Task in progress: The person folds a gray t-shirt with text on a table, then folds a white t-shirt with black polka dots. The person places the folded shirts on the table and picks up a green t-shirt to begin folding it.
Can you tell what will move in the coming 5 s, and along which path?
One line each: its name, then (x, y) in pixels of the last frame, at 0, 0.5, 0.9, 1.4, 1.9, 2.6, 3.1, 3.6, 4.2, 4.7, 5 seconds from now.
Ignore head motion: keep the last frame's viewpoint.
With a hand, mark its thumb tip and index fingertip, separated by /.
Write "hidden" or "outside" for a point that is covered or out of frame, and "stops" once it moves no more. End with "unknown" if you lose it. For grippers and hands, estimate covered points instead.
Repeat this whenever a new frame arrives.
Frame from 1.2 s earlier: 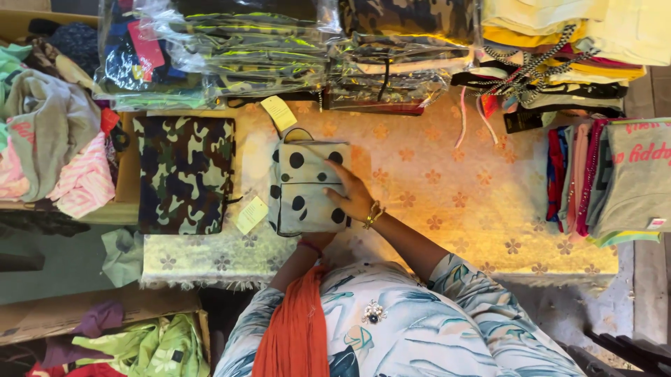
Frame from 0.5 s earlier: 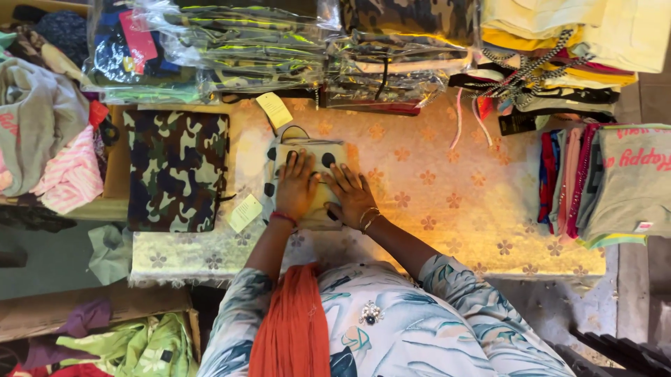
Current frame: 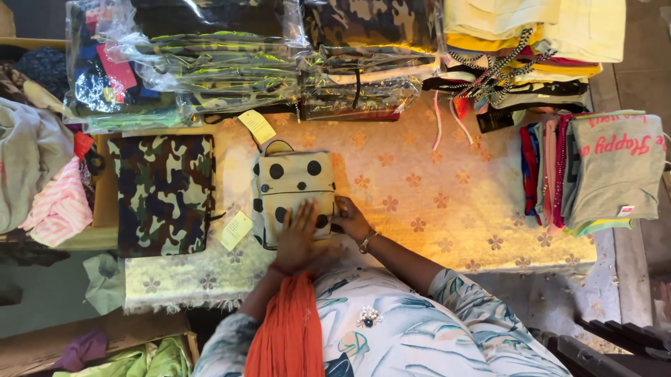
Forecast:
white t-shirt with black polka dots: (295, 197) (322, 218) (339, 206) (315, 217) (154, 190) (168, 192) stops
light green t-shirt: (142, 362) (142, 362) (142, 362) (142, 362) (142, 362) (142, 362) (142, 362) (142, 362) outside outside (84, 355)
left hand: (326, 237)/(314, 201) (314, 226)/(316, 218) (301, 191)/(314, 190) (296, 221)/(294, 209) (153, 214)/(131, 201) (174, 205)/(126, 207) (229, 203)/(206, 184) (149, 327)/(123, 331) (201, 367)/(176, 373) outside (136, 331)/(115, 332)
right hand: (329, 217)/(331, 198) (359, 218)/(365, 181) (372, 194)/(368, 188) (374, 200)/(369, 190) (375, 201)/(371, 193) (379, 203)/(374, 195) (385, 225)/(381, 212) (406, 255)/(408, 232) (412, 272)/(418, 242) (392, 265)/(407, 234) (392, 262)/(410, 233)

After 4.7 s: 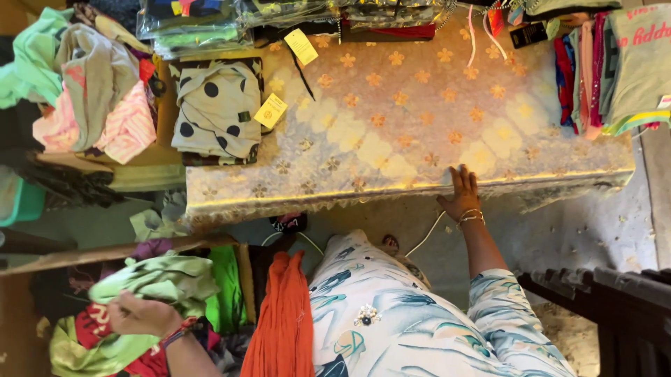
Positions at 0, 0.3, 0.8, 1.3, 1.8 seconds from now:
light green t-shirt: (142, 298) (160, 218) (381, 129) (412, 123) (523, 110)
left hand: (124, 290)/(140, 299) (200, 219)/(181, 216) (404, 109)/(398, 124) (461, 146)/(440, 96) (494, 126)/(506, 117)
right hand: (437, 199)/(453, 165) (438, 196)/(456, 163) (459, 164)/(464, 145) (469, 110)/(449, 99) (540, 90)/(507, 70)

